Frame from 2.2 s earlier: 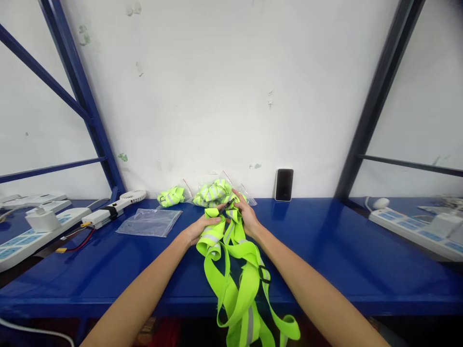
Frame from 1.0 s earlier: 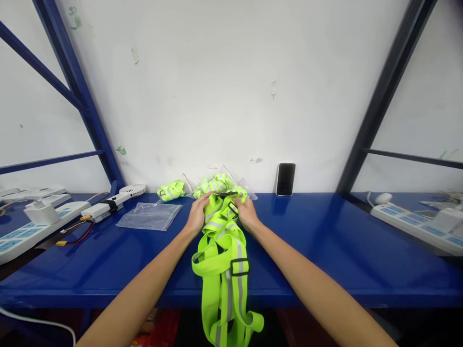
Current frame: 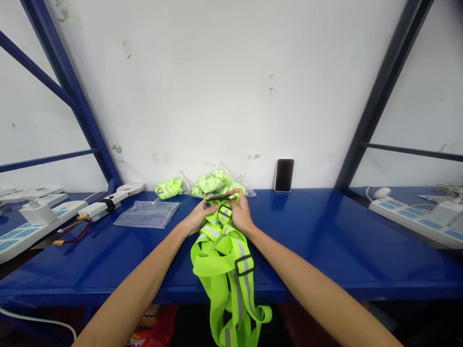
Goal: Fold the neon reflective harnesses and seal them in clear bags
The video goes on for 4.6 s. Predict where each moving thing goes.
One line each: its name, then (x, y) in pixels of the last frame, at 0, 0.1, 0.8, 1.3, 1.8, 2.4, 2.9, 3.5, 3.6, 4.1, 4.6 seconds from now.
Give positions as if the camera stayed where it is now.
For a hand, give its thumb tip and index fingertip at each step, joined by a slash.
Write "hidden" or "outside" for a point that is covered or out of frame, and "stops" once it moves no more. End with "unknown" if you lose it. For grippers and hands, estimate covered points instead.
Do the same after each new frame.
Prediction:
neon yellow reflective harness: (224, 255) (222, 256) (216, 254) (226, 254) (228, 257) (227, 258) (216, 254) (219, 253) (219, 254) (223, 237) (214, 231)
left hand: (218, 205)/(219, 198) (218, 206)/(218, 200) (209, 205)/(210, 197) (215, 201)/(215, 193) (218, 198)/(224, 195) (214, 197)/(225, 198) (214, 202)/(207, 188) (218, 209)/(218, 201) (219, 209)/(219, 200) (214, 197)/(219, 190) (213, 195)/(229, 202)
right hand: (230, 199)/(230, 195) (225, 202)/(224, 196) (217, 202)/(219, 197) (225, 190)/(218, 193) (226, 195)/(232, 184) (224, 208)/(220, 194) (230, 193)/(218, 193) (224, 195)/(213, 202) (222, 197)/(216, 202) (227, 197)/(233, 186) (223, 205)/(230, 199)

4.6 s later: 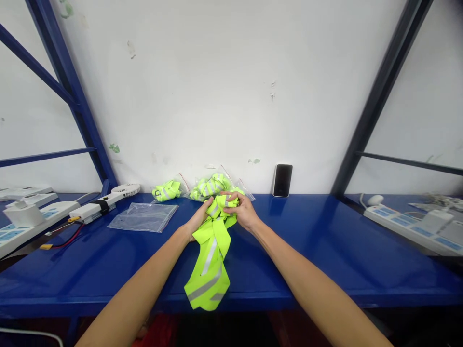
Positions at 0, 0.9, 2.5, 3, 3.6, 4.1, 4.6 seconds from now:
neon yellow reflective harness: (214, 236) (220, 221) (236, 211) (220, 212) (215, 221) (226, 209) (220, 220)
left hand: (214, 198)/(230, 207) (212, 222)/(216, 207) (245, 235)/(242, 239) (213, 197)/(215, 200) (222, 203)/(210, 200) (220, 211)/(218, 191) (216, 201)/(217, 211)
right hand: (224, 209)/(231, 204) (219, 216)/(216, 208) (238, 202)/(240, 197) (224, 212)/(221, 196) (215, 222)/(221, 198) (228, 204)/(231, 196) (221, 209)/(221, 206)

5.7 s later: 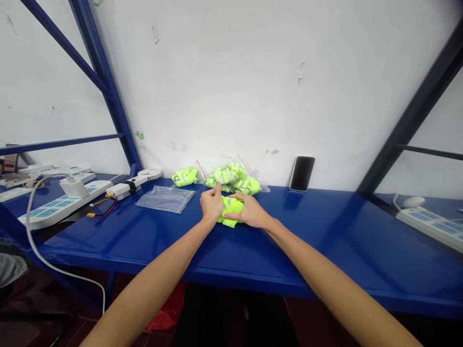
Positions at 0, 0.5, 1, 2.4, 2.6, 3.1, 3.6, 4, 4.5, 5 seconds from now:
neon yellow reflective harness: (230, 210) (227, 208) (228, 207) (227, 209) (229, 207) (230, 202) (233, 200) (232, 201) (234, 204) (234, 206)
clear zip bag: (166, 199) (166, 199) (164, 196) (188, 197) (189, 199) (196, 198) (203, 196) (201, 198) (198, 196) (200, 201)
left hand: (222, 184)/(216, 201) (229, 197)/(232, 189) (195, 193)/(195, 188) (210, 206)/(209, 205) (208, 209)/(204, 210) (212, 206)/(212, 212) (214, 199)/(212, 201) (218, 201)/(216, 203) (221, 205)/(221, 203) (225, 220)/(225, 186)
right hand: (226, 217)/(227, 198) (226, 216)/(219, 196) (226, 211)/(225, 196) (227, 207)/(227, 196) (229, 204)/(229, 193) (232, 196)/(234, 190) (235, 194)/(239, 187) (233, 196)/(236, 188) (233, 199)/(235, 191) (233, 199)/(231, 189)

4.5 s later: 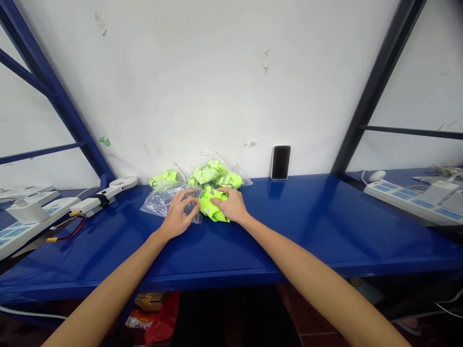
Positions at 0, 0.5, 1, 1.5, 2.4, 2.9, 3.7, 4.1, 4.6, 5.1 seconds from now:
neon yellow reflective harness: (214, 203) (213, 206) (215, 211) (215, 212) (211, 210) (211, 213) (210, 211) (208, 213) (207, 211) (208, 208)
clear zip bag: (171, 202) (173, 208) (174, 212) (177, 213) (176, 211) (176, 210) (179, 214) (177, 215) (177, 211) (181, 206)
left hand: (200, 207)/(201, 205) (207, 222)/(202, 187) (209, 227)/(208, 195) (212, 229)/(211, 195) (208, 220)/(207, 195) (203, 215)/(208, 201) (204, 210)/(207, 196) (205, 212)/(207, 194) (202, 212)/(201, 195) (204, 211)/(201, 217)
right hand: (212, 198)/(215, 190) (212, 199)/(210, 189) (211, 200)/(210, 201) (210, 204)/(208, 197) (206, 207)/(209, 200) (203, 210)/(205, 206) (204, 205)/(206, 197) (204, 212)/(204, 198) (205, 210)/(207, 196) (208, 209)/(208, 184)

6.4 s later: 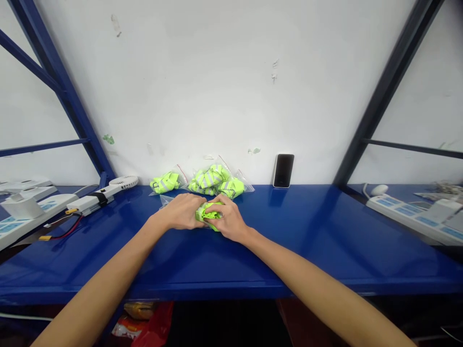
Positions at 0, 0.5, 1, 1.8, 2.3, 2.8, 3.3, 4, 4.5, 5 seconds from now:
neon yellow reflective harness: (207, 214) (202, 208) (198, 214) (184, 215) (184, 201) (178, 210) (185, 210) (184, 211) (185, 212) (192, 213)
clear zip bag: (188, 211) (185, 208) (184, 213) (181, 214) (179, 202) (177, 210) (181, 210) (181, 210) (182, 210) (187, 211)
left hand: (211, 223)/(205, 213) (202, 215)/(201, 206) (208, 223)/(203, 211) (202, 219)/(209, 213) (201, 202)/(202, 187) (201, 202)/(207, 201) (196, 202)/(200, 193) (199, 204)/(202, 203) (202, 202)/(201, 205) (202, 199)/(205, 201)
right hand: (206, 218)/(204, 215) (213, 217)/(204, 202) (209, 217)/(200, 217) (207, 239)/(197, 230) (214, 213)/(205, 199) (199, 236)/(192, 220) (204, 215)/(203, 217) (209, 217)/(209, 220) (211, 210)/(209, 201) (213, 203)/(210, 209)

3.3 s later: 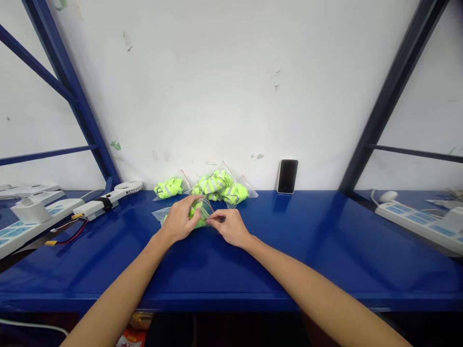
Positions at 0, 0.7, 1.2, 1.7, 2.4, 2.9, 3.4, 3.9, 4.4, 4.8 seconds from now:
left hand: (199, 208)/(203, 199) (202, 210)/(205, 209) (205, 208)/(204, 211) (205, 205)/(208, 207) (208, 205)/(211, 206) (210, 200)/(212, 201) (214, 198)/(214, 200) (214, 200)/(214, 205) (205, 192)/(207, 197) (205, 193)/(207, 197)
right hand: (207, 221)/(206, 223) (211, 224)/(212, 226) (214, 216)/(212, 207) (216, 209)/(213, 215) (208, 215)/(208, 215) (209, 214)/(210, 214) (211, 210)/(212, 212) (212, 206)/(211, 209) (210, 210)/(210, 208) (219, 205)/(215, 205)

